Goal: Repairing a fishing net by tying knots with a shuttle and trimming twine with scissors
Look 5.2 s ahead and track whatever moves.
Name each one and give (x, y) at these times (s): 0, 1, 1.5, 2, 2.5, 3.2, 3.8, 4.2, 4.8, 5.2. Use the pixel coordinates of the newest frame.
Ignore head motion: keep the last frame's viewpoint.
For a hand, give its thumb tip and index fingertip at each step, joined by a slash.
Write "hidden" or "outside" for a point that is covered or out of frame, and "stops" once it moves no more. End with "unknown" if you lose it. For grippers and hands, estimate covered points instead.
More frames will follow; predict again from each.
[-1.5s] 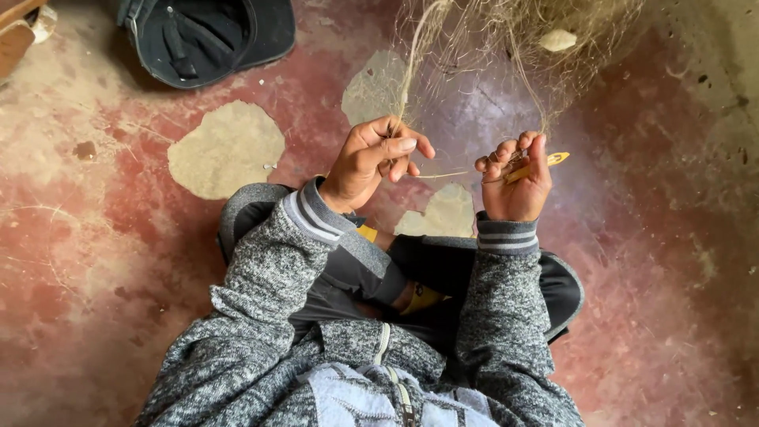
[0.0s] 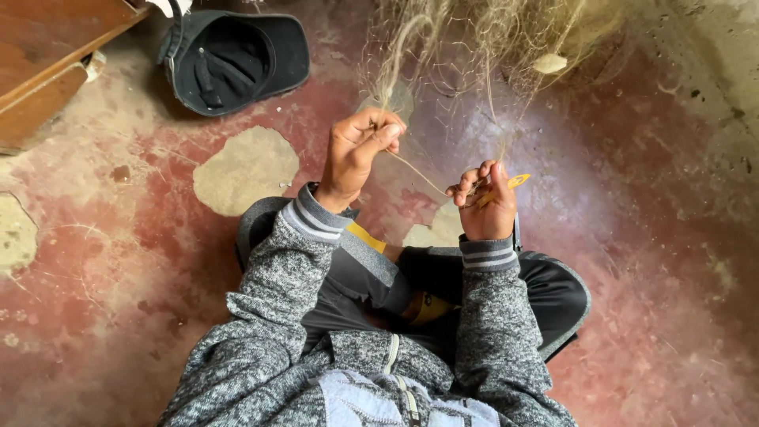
yellow netting shuttle: (500, 190) (491, 192) (490, 192) (520, 191) (545, 180) (452, 130) (489, 153) (542, 195) (579, 247) (572, 254)
fishing net with edge cord: (463, 59) (441, 51) (438, 50) (458, 62) (422, 52) (385, 40) (403, 52) (411, 56) (403, 58) (404, 63)
left hand: (396, 126)/(397, 128) (373, 132)/(355, 131) (376, 131)/(351, 132) (388, 143)/(369, 141) (379, 140)/(375, 134) (384, 172)/(384, 150) (368, 159)/(374, 161) (372, 153)/(377, 152) (367, 145)/(371, 144) (369, 148)/(371, 147)
right hand: (499, 167)/(485, 172) (491, 169)/(475, 176) (488, 169)/(473, 175) (512, 168)/(492, 167) (515, 155)/(500, 149) (427, 92)/(412, 84) (477, 114)/(457, 100) (549, 158)/(524, 137) (578, 216)/(560, 200) (567, 223)/(547, 210)

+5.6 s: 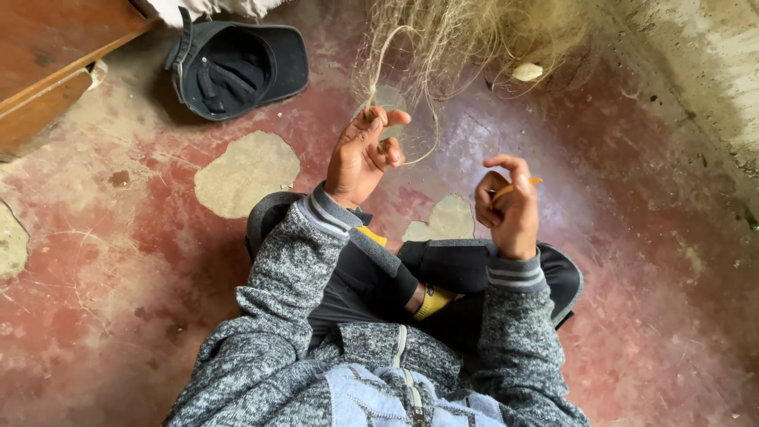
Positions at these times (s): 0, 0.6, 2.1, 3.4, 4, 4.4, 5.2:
yellow netting shuttle: (512, 189) (473, 141) (438, 135) (381, 274) (338, 323) (344, 257) (444, 165)
fishing net with edge cord: (429, 47) (430, 49) (435, 50) (438, 52) (439, 54) (449, 59) (447, 61)
left hand: (381, 119)/(382, 122) (381, 117)/(383, 120) (383, 121)/(385, 124) (401, 133)/(403, 132) (408, 139)/(406, 138) (411, 144)/(411, 141) (409, 151)/(408, 149)
right hand: (522, 174)/(492, 161) (475, 142)/(455, 144) (435, 132)/(427, 130) (385, 270)/(364, 268) (357, 318)/(328, 311) (347, 256)/(341, 253) (443, 160)/(439, 152)

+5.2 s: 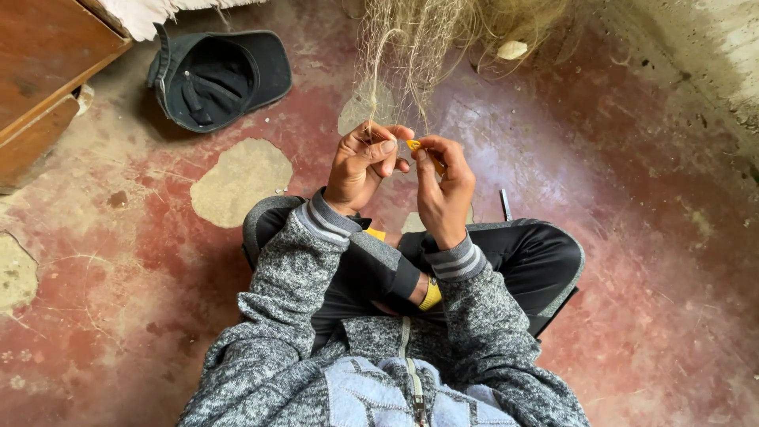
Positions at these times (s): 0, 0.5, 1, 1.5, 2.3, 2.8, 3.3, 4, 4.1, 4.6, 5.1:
yellow netting shuttle: (426, 155) (422, 151) (435, 148) (444, 145) (552, 226) (450, 194) (424, 238) (388, 256) (385, 257) (386, 277) (432, 244)
fishing net with edge cord: (417, 50) (417, 50) (416, 48) (418, 48) (402, 47) (394, 48) (389, 47) (390, 48) (389, 48) (393, 47) (389, 40)
left hand: (390, 145)/(389, 143) (392, 143)/(391, 141) (387, 142)/(391, 142) (384, 137)/(390, 139) (379, 133)/(380, 134) (375, 129)/(374, 128) (376, 120)/(374, 120) (377, 123)/(381, 126) (377, 124)/(381, 127) (387, 132)/(389, 136) (347, 119)/(352, 134)
right hand: (424, 150)/(420, 142) (424, 153)/(429, 131) (433, 149)/(426, 143) (445, 147)/(440, 135) (540, 230)/(545, 223) (422, 191)/(414, 186) (401, 233)/(386, 230) (373, 251)/(357, 252) (375, 252)/(363, 256) (383, 273)/(356, 268) (419, 247)/(399, 238)

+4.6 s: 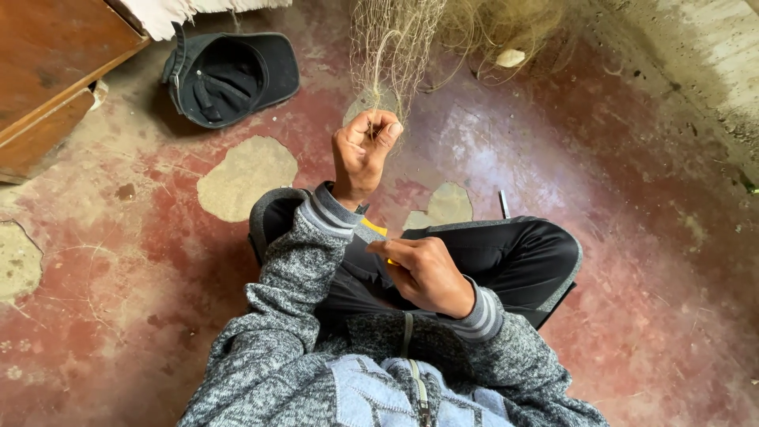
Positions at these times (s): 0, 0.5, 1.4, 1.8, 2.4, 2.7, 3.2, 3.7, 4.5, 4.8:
yellow netting shuttle: (393, 262) (436, 233) (444, 234) (445, 235) (422, 254) (477, 155) (415, 127) (395, 129) (416, 134) (416, 133)
fishing net with edge cord: (403, 45) (400, 38) (391, 44) (397, 46) (403, 42) (391, 45) stops
left hand: (396, 125)/(397, 129) (358, 111)/(363, 125) (375, 118)/(346, 135) (381, 131)/(352, 143) (388, 129)/(390, 127) (358, 119)/(371, 124) (351, 119)/(369, 124) (359, 121)/(374, 128) stops
right hand: (390, 259)/(364, 253) (424, 235)/(405, 227) (432, 235)/(415, 229) (433, 236)/(417, 229) (400, 251)/(386, 220) (467, 153)/(460, 114) (408, 125)/(392, 105) (387, 128)/(383, 117) (425, 134)/(415, 133) (405, 128)/(394, 126)

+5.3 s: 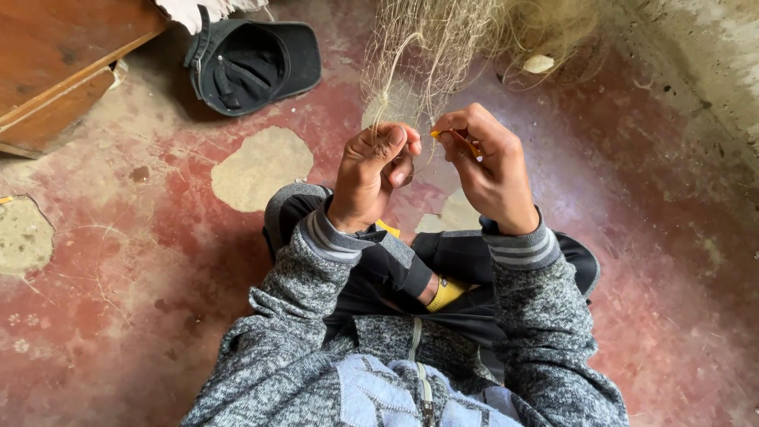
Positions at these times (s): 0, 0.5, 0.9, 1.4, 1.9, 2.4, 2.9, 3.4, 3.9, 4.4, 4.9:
yellow netting shuttle: (455, 142) (455, 142) (448, 145) (435, 147) (529, 216) (484, 250) (462, 261) (528, 250) (472, 303) (490, 279) (508, 254)
fishing net with edge cord: (432, 50) (433, 48) (437, 49) (436, 48) (435, 48) (451, 43) (460, 40) (455, 45) (460, 42) (459, 46) (454, 52)
left hand: (398, 130)/(412, 137) (400, 132)/(415, 138) (402, 131)/(416, 137) (406, 135)/(417, 136) (390, 118)/(411, 108) (423, 110)/(435, 107) (441, 111)/(444, 114) (429, 113)/(434, 118) (431, 107)/(437, 114) (429, 117)/(435, 126) (424, 119)/(435, 122)
right hand: (441, 133)/(433, 132) (440, 133)/(432, 128) (435, 141)/(432, 132) (434, 160)/(430, 150) (507, 214)/(511, 195) (465, 258)/(458, 247) (449, 266)/(450, 268) (512, 245)/(500, 239) (462, 300)/(447, 295) (429, 311)/(416, 314) (484, 251)/(475, 244)

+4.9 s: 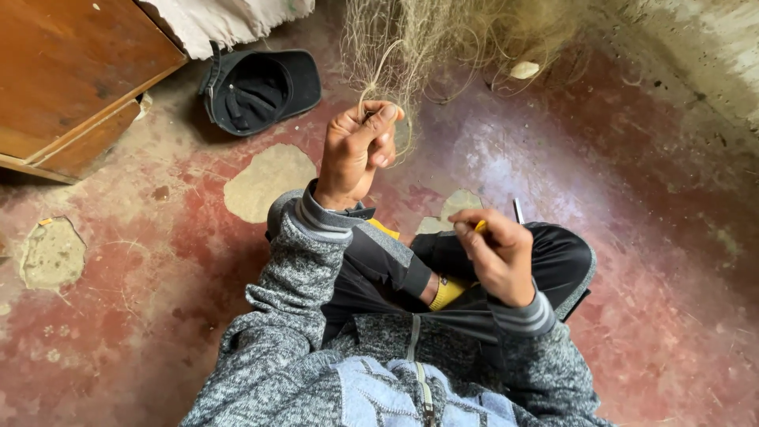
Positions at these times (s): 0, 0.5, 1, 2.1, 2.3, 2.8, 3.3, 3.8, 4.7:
yellow netting shuttle: (480, 228) (473, 164) (434, 118) (463, 118) (469, 120) (475, 122) stops
fishing net with edge cord: (410, 47) (411, 49) (402, 52) (408, 57) (405, 58) (404, 60) (405, 62) stops
left hand: (390, 108)/(402, 111) (375, 115)/(391, 105) (364, 120)/(375, 123) (357, 123)/(362, 127) (353, 121)/(358, 132) (359, 130)/(361, 136) (362, 134)/(366, 135) (363, 136)/(358, 146) (380, 149)/(369, 146)
right hand: (458, 227)/(449, 220) (453, 161)/(442, 156) (412, 121)/(405, 122) (443, 124)/(436, 120) (450, 125)/(445, 122) (456, 127)/(451, 122) (460, 126)/(454, 124) (458, 128)/(451, 126) (447, 121)/(444, 96)

